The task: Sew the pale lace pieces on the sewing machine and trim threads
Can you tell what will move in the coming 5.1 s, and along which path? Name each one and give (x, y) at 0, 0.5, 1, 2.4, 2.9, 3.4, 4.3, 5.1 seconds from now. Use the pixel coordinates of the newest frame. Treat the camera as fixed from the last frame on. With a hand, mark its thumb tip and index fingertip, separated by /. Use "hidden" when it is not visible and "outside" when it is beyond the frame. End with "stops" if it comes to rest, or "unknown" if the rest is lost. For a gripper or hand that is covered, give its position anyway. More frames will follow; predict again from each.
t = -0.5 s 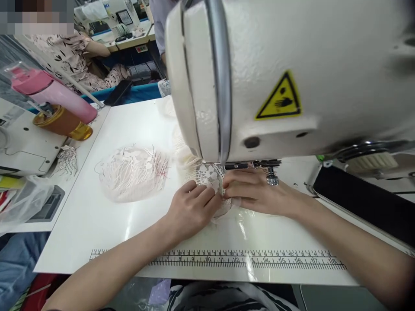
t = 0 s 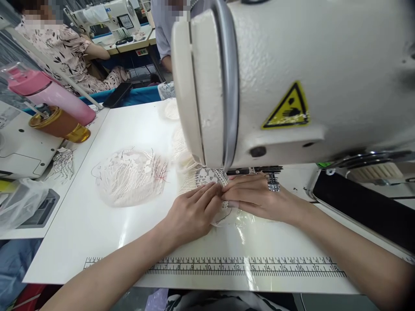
pale lace piece: (213, 187) (213, 186) (214, 185) (214, 189) (217, 188) (216, 186) (210, 179) (211, 179)
left hand: (211, 203)/(221, 201) (213, 201)/(224, 199) (217, 198)/(228, 188) (213, 197)/(221, 178) (213, 198)/(223, 178) (216, 196)/(225, 177) (207, 195)/(217, 180) (213, 193)/(219, 176)
right hand: (230, 200)/(223, 201) (235, 192)/(225, 194) (234, 187)/(227, 186) (233, 183)/(225, 187) (237, 184)/(222, 187) (236, 178)/(227, 179) (232, 187)/(221, 190) (238, 181)/(225, 181)

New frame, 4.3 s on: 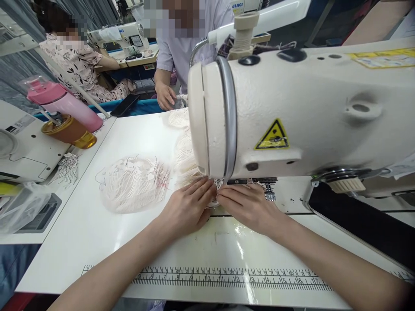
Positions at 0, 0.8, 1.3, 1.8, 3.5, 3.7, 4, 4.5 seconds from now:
pale lace piece: (210, 187) (211, 188) (215, 188) (208, 186) (202, 179) (201, 178) stops
left hand: (207, 203)/(217, 189) (213, 202)/(219, 185) (219, 201)/(222, 184) (210, 202)/(219, 190) (220, 197)/(221, 182) (220, 199)/(222, 184) (220, 200)/(222, 186) (215, 195)/(216, 184)
right hand: (231, 196)/(221, 199) (237, 190)/(225, 190) unknown

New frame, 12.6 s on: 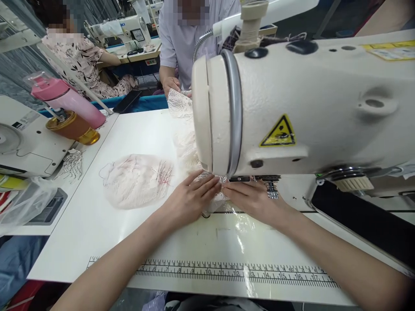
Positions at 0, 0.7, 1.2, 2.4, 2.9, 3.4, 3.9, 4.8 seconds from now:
left hand: (208, 195)/(222, 186) (208, 195)/(218, 183) (212, 197)/(220, 181) (209, 191)/(217, 192) (202, 190)/(213, 191) (210, 199)/(204, 207) (210, 206)/(220, 185) (212, 203)/(220, 182)

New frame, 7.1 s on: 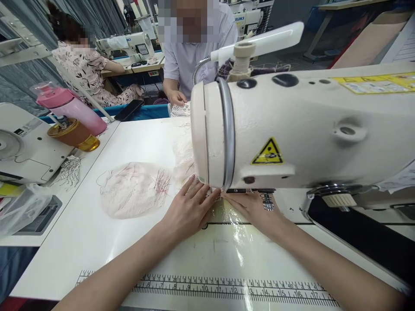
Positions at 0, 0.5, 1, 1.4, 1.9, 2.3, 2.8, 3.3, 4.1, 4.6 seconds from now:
pale lace piece: (134, 190) (134, 190) (134, 190) (134, 190) (134, 190) (134, 190) (131, 189) (140, 186) (213, 229) (217, 231)
left hand: (211, 205)/(219, 191) (214, 205)/(221, 191) (211, 201)/(217, 192) (213, 202)/(212, 200) (212, 201)/(207, 201) (213, 202)/(215, 187) (157, 183)/(156, 183) (132, 191)/(135, 192) (208, 198)/(206, 199) (231, 224)/(228, 196)
right hand: (235, 197)/(219, 196) (240, 192)/(228, 188) (230, 200)/(225, 196) (236, 205)/(224, 201) (233, 205)/(222, 195) (239, 197)/(227, 188) (238, 193)/(227, 194) (241, 189)/(230, 192) (247, 183)/(239, 188) unknown

